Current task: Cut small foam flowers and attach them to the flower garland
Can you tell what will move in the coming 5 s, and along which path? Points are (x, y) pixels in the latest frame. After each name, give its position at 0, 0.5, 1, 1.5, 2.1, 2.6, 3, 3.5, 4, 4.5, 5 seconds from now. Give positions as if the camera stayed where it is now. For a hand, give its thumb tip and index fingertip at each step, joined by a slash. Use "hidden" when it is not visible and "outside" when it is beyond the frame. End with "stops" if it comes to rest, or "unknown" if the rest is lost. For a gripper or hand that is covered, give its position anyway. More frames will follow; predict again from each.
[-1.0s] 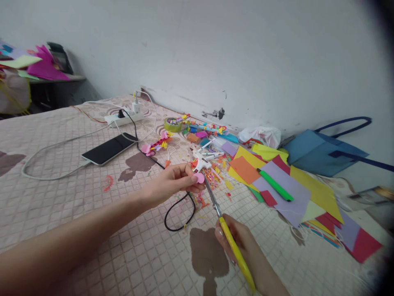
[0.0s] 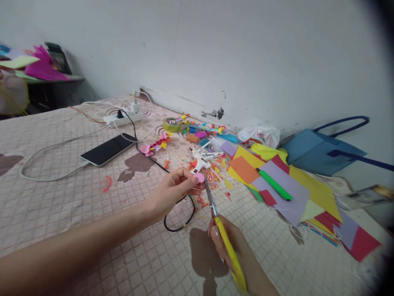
yellow and red scissors: (217, 217) (217, 217) (217, 217) (219, 217) (225, 214) (227, 207) (224, 208) (238, 202) (241, 197) (240, 185) (240, 189)
small pink foam piece: (200, 178) (200, 178) (199, 178) (200, 177) (202, 189) (208, 229) (206, 231) (212, 216) (216, 208) (219, 200) (216, 201)
left hand: (201, 179)/(195, 183) (200, 179)/(195, 183) (200, 178)/(194, 183) (201, 178)/(194, 182) (205, 189)/(198, 192) (216, 232)/(205, 232) (215, 231)/(207, 234) (219, 220)/(211, 223) (220, 206)/(212, 211) (225, 198)/(216, 203) (224, 204)/(213, 206)
right hand: (208, 226)/(214, 241) (208, 224)/(215, 238) (209, 225)/(216, 239) (208, 226)/(220, 240) (223, 218)/(216, 234) (211, 228)/(212, 220) (210, 229)/(211, 221) (217, 214)/(221, 211) (221, 204)/(223, 205) (220, 194)/(223, 193) (219, 196)/(222, 196)

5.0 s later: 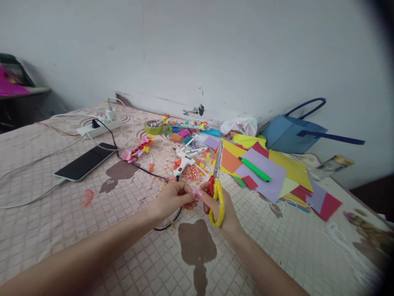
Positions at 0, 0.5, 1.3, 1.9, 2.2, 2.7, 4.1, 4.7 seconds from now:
yellow and red scissors: (216, 179) (216, 179) (213, 185) (200, 200) (199, 200) (199, 200) (201, 200) (205, 200)
small pink foam piece: (196, 194) (197, 196) (192, 177) (184, 166) stops
left hand: (202, 196)/(194, 200) (202, 194)/(195, 199) (194, 175)/(191, 182) (186, 166)/(185, 173) (184, 167)/(183, 173) (183, 167)/(183, 174) (183, 167)/(183, 174) (186, 166)/(183, 172)
right hand: (198, 190)/(202, 189) (198, 191)/(203, 189) (205, 188)/(204, 199) (191, 204)/(197, 215) (192, 205)/(195, 217) (192, 206)/(195, 217) (192, 208)/(199, 217) (197, 209)/(205, 216)

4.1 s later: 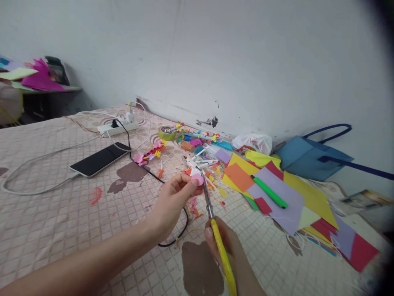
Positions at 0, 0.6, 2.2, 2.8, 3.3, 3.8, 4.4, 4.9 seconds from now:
yellow and red scissors: (212, 219) (217, 219) (215, 223) (215, 223) (215, 223) (217, 227) (217, 229) (216, 230)
small pink foam piece: (198, 180) (199, 179) (193, 184) (193, 185) (192, 186) (189, 189) (190, 192) (190, 193)
left hand: (199, 180)/(198, 187) (203, 179)/(199, 185) (198, 185)/(190, 187) (198, 186)/(190, 189) (197, 187)/(190, 188) (193, 191)/(186, 191) (193, 193)/(188, 193) (193, 195)/(188, 195)
right hand: (202, 227)/(208, 238) (208, 228)/(215, 239) (207, 232)/(212, 246) (205, 235)/(216, 246) (204, 235)/(217, 247) (207, 241)/(221, 250) (209, 244)/(219, 253) unknown

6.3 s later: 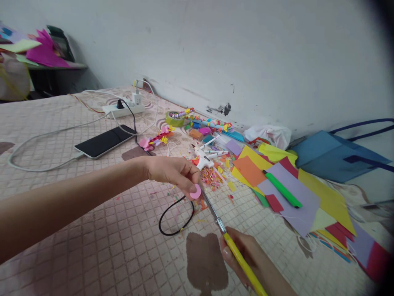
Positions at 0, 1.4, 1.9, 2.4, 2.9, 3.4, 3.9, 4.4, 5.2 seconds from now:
yellow and red scissors: (225, 233) (225, 239) (225, 240) (225, 241) (224, 243) (252, 214) (228, 206) (242, 203) (259, 205)
small pink foam piece: (196, 192) (194, 198) (194, 200) (193, 201) (191, 204) (199, 219) (204, 237) (210, 218) (220, 208)
left hand: (200, 195)/(193, 190) (198, 203)/(194, 201) (197, 205)/(193, 200) (197, 205)/(193, 202) (192, 214)/(193, 206) (207, 231)/(202, 222) (209, 248)/(207, 244) (222, 214)/(219, 207) (225, 209)/(218, 215)
right hand: (218, 246)/(226, 257) (218, 257)/(226, 266) (218, 258)/(226, 266) (216, 258)/(229, 268) (222, 267)/(225, 268) (230, 228)/(231, 224) (209, 233)/(214, 225) (214, 219)/(223, 219) (229, 208)/(234, 213)

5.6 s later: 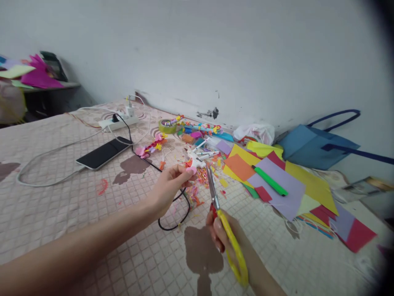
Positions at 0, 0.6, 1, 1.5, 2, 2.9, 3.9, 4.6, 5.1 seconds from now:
yellow and red scissors: (218, 210) (208, 212) (207, 211) (209, 210) (210, 210) (211, 211) (212, 213) stops
small pink foam piece: (191, 170) (192, 171) (191, 172) (194, 174) (194, 176) (194, 176) (192, 178) stops
left hand: (196, 170)/(191, 178) (195, 171)/(192, 178) (195, 172)/(192, 180) (196, 175)/(193, 183) (197, 175)/(194, 183) (196, 176)/(193, 183) (195, 178)/(191, 185) (197, 180)/(191, 187) (196, 180)/(193, 187)
right hand: (213, 216)/(211, 229) (197, 220)/(205, 232) (199, 219)/(202, 232) (201, 216)/(205, 231) (203, 217)/(206, 232) (202, 219)/(208, 232) (203, 222)/(211, 236) (202, 225)/(211, 240) (203, 225)/(212, 239)

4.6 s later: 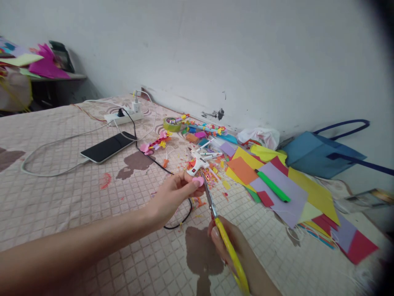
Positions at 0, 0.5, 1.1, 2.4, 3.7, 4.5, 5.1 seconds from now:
yellow and red scissors: (217, 218) (217, 217) (219, 222) (221, 230) (225, 237) (224, 242) (224, 244)
small pink foam piece: (198, 182) (199, 181) (198, 184) (196, 189) (193, 194) (189, 198) (185, 201)
left hand: (203, 181)/(196, 188) (203, 180)/(198, 188) (202, 183)/(195, 189) (200, 190)/(193, 191) (198, 197)/(189, 195) (194, 203)/(186, 197) (190, 207)/(183, 198)
right hand: (206, 227)/(213, 242) (207, 227)/(214, 241) (209, 232)/(218, 245) (213, 239)/(222, 252) (214, 253)/(225, 261) (215, 261)/(225, 268) (214, 266)/(225, 271)

